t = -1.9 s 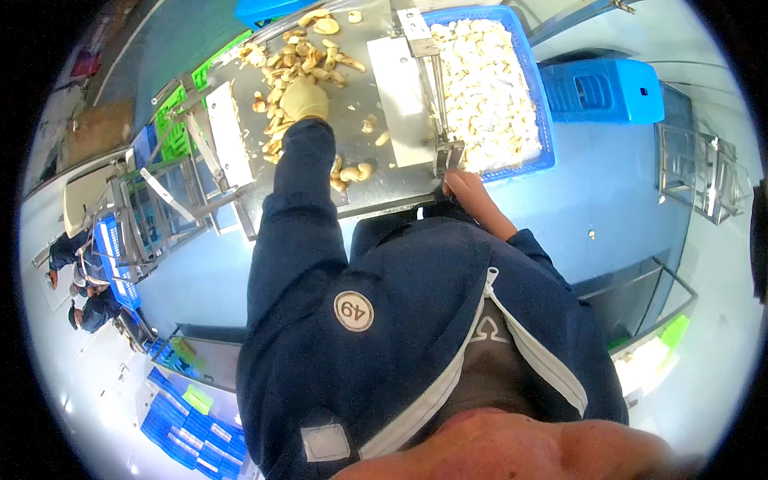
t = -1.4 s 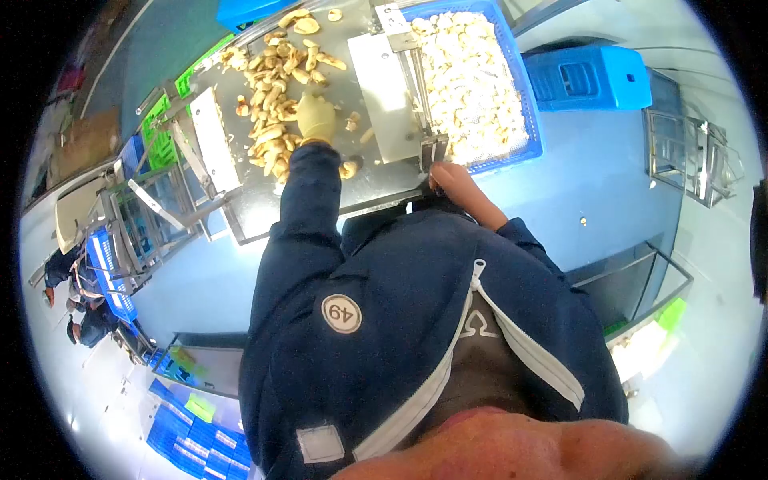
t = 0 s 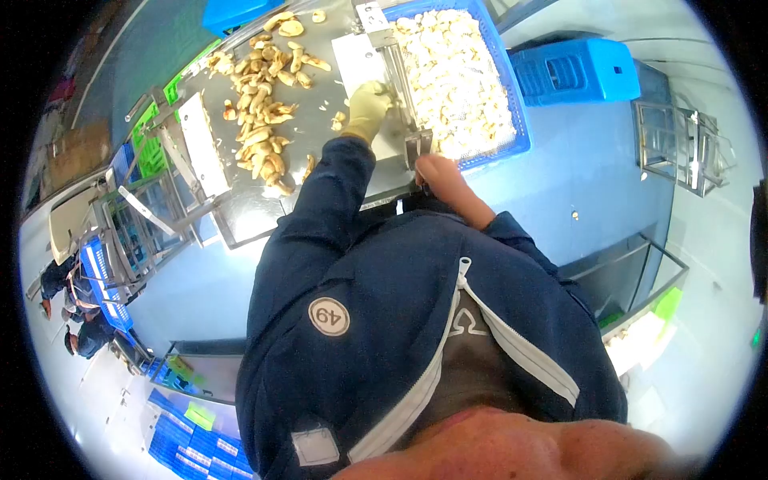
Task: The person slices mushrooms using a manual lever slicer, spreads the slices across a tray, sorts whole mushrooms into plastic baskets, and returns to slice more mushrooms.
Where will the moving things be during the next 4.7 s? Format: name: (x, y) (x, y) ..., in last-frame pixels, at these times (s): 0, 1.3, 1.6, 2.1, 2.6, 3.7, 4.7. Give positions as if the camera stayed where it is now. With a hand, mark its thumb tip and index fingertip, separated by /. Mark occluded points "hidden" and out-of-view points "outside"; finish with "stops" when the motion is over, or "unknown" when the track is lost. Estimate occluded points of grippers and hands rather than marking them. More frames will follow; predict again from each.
whole mushroom: (304, 79) hidden (313, 84) (385, 94) (386, 93) (390, 93) hidden
whole mushroom: (317, 62) (317, 62) (317, 62) (317, 62) (317, 62) (317, 62) (382, 100)
left hand: (387, 93)/(389, 91) (312, 64)/(308, 71) (326, 80)/(318, 83) (385, 85)/(383, 87) (385, 88)/(387, 89) (395, 87)/(398, 83) (380, 79)/(373, 75)

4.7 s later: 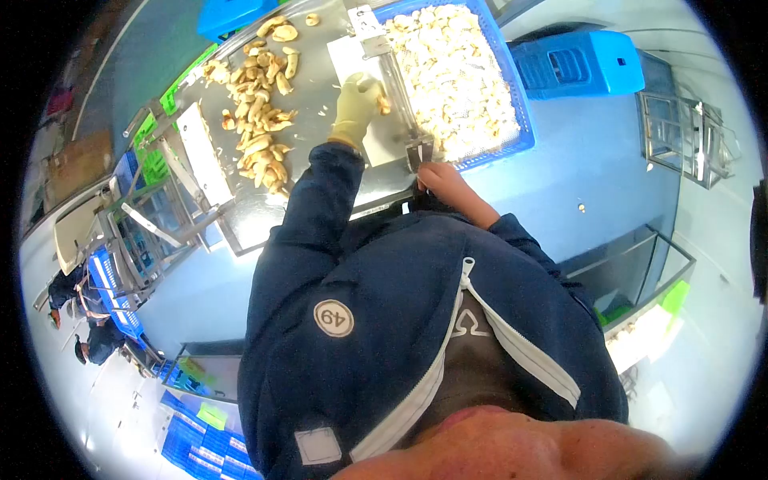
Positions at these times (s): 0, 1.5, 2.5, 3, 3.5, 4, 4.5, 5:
whole mushroom: (283, 83) (283, 83) (283, 83) (281, 80) (381, 89) (385, 96) stops
left hand: (378, 82)/(372, 78) (390, 99)/(391, 91) (390, 90)/(392, 84) (286, 77)/(278, 80) (383, 89)/(381, 90) stops
right hand: (421, 178)/(424, 181) (421, 171)/(425, 176) (421, 178)/(425, 181) (420, 174)/(424, 183) (420, 166)/(421, 185) (421, 162)/(423, 184) (422, 171)/(423, 185) (422, 171)/(424, 183)

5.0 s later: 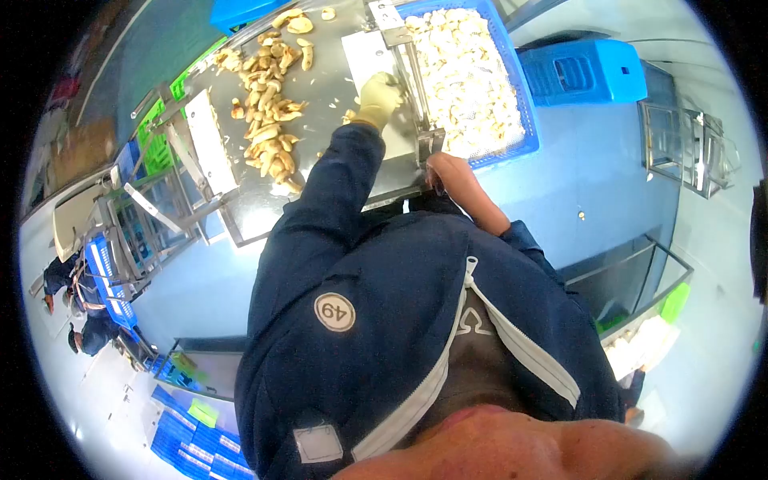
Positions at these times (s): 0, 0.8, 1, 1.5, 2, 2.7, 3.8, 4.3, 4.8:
whole mushroom: (306, 54) (305, 53) (305, 53) (395, 86) (398, 89) (397, 88) (398, 87) hidden hidden
left hand: (399, 88)/(398, 84) (323, 52)/(319, 51) (317, 58)/(312, 56) (397, 89)/(395, 84) (395, 88)/(393, 82) (399, 89)/(398, 86) (399, 85)/(396, 83) (403, 76)/(405, 76) (281, 116)/(275, 115)

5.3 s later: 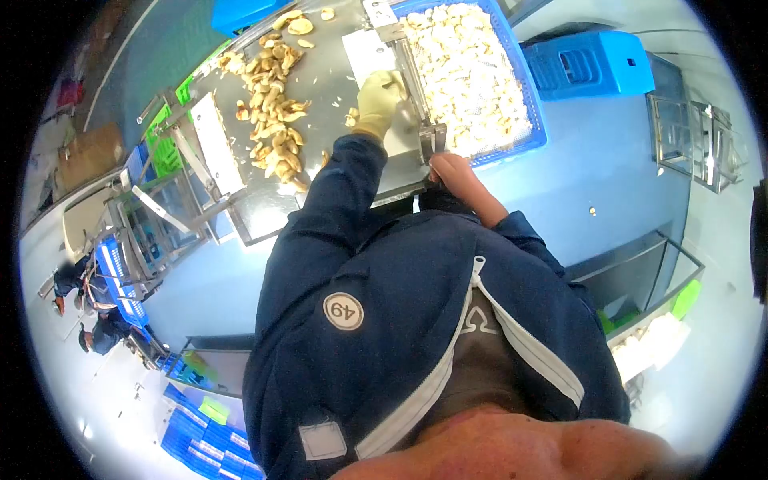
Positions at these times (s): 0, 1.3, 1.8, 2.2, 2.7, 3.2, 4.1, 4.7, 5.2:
whole mushroom: hidden hidden hidden hidden (385, 98) (400, 94) (402, 92) (409, 96) hidden
left hand: (395, 83)/(391, 80) (401, 84)/(402, 84) (407, 78)/(410, 74) (339, 117)/(338, 110) (391, 97)/(385, 96) (402, 92)/(401, 92) (404, 91)/(402, 90) (413, 95)/(411, 92) (291, 139)/(281, 134)

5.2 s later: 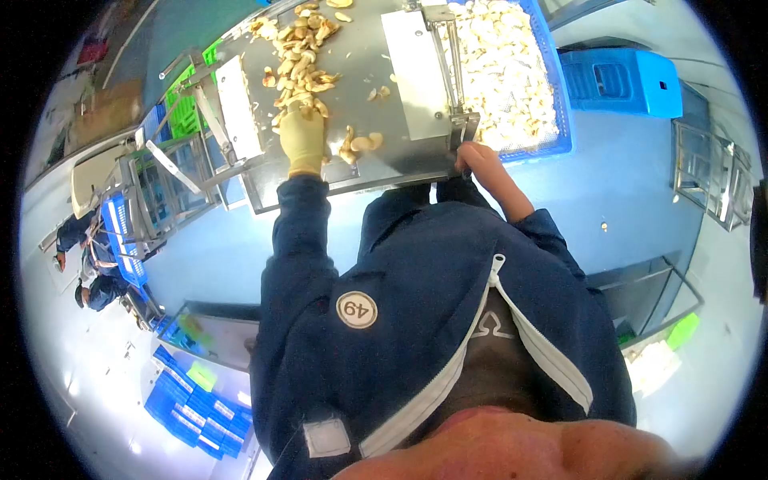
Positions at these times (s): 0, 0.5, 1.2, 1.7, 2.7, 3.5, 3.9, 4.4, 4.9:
metal slicer lever: (463, 127) (461, 127) (460, 128) (462, 124) (461, 128) (446, 127) (431, 153) stops
whole mushroom: (307, 110) (435, 80) (434, 80) (436, 76) (434, 82) hidden hidden hidden hidden
left hand: (317, 109)/(308, 103) (441, 84)/(435, 69) (442, 82)/(437, 71) (439, 84)/(435, 73) (435, 82)/(434, 79) (437, 78)/(441, 73) (441, 69)/(436, 52) (446, 70)/(442, 54) (445, 73)/(444, 55)
right hand: (462, 146)/(462, 164) (463, 150)/(462, 164) (460, 153)/(461, 162) (467, 141)/(462, 157) (460, 149)/(460, 164) (454, 161)/(457, 159) (492, 131)/(483, 131) (461, 104)/(455, 91) (502, 134)/(501, 121)

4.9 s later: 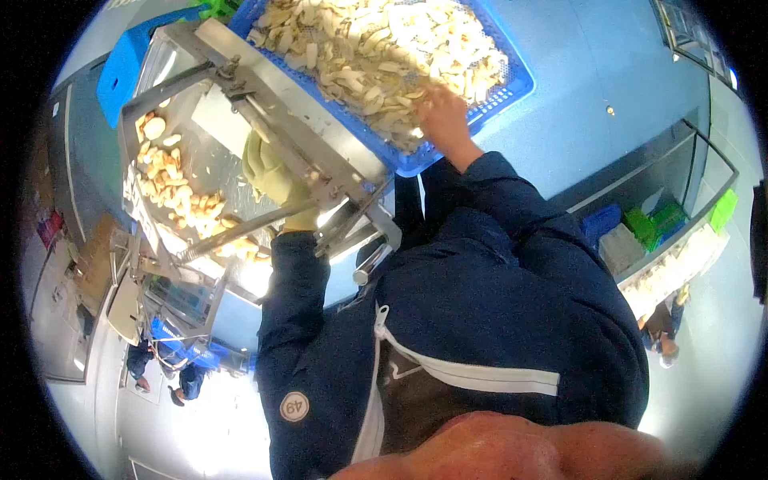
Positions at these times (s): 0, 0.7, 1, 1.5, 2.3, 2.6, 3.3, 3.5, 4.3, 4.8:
white mesh sheet: hidden hidden hidden hidden (443, 380) (443, 380) (442, 376) (442, 375) (442, 368) (492, 418)
shallow blue plastic tray: hidden hidden hidden hidden (456, 409) (446, 411) (445, 392) (445, 389) (443, 373) (443, 373)
left hand: (289, 145)/(269, 127) (280, 141)/(257, 128) (282, 141)/(262, 127) (276, 141)/(259, 128) (314, 197)/(303, 171) (352, 271)/(348, 249) (410, 339)/(410, 328) (418, 355)/(418, 344) (404, 342)/(408, 336) (460, 389)/(487, 385)
right hand: (428, 115)/(419, 98) (432, 129)/(422, 119) (456, 60)/(449, 41) (389, 15)/outside (508, 310)/(512, 306) (447, 379)/(447, 376) (453, 359)/(455, 363) (452, 358)/(457, 362) (450, 367)/(450, 365) (493, 425)/(496, 420)

